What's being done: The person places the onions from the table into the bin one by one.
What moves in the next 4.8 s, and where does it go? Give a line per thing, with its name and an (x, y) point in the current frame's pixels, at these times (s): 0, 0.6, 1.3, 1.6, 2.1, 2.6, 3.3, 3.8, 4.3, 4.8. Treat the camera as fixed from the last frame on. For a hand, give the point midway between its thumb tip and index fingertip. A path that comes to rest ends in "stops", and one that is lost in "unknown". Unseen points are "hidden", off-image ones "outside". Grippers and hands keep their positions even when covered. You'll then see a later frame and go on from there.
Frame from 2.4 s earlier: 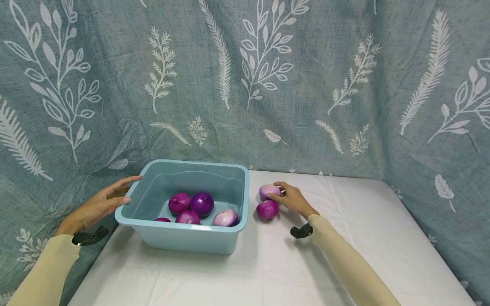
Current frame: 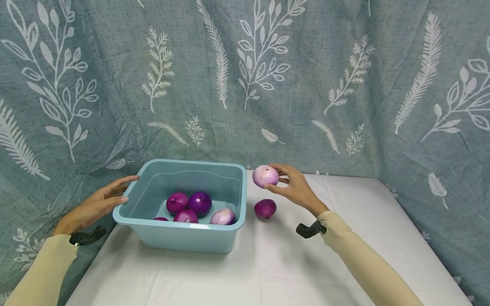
purple and white onion: (265, 176) (255, 174) (239, 178) (203, 212) stops
magenta onion: (265, 208) (265, 208) (265, 208) (265, 208) (265, 208) (265, 208) (265, 209) (265, 208) (267, 204) (269, 193)
right hand: (272, 175) (262, 175) (249, 178) (249, 179) (267, 186) (271, 196) (270, 203) (270, 204) (273, 200) (274, 191)

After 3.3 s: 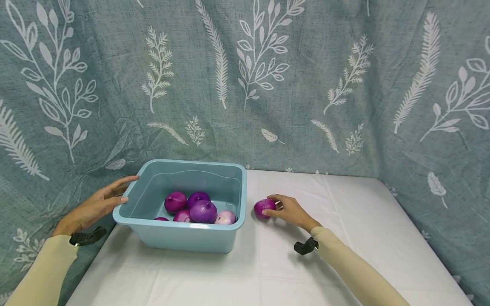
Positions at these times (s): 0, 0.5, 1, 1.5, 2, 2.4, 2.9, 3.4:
magenta onion: (265, 208) (265, 208) (267, 203) (269, 193) (266, 185) (262, 177) (254, 172) (243, 170)
right hand: (270, 203) (270, 204) (272, 199) (274, 190) (272, 182) (269, 177) (260, 170) (251, 168)

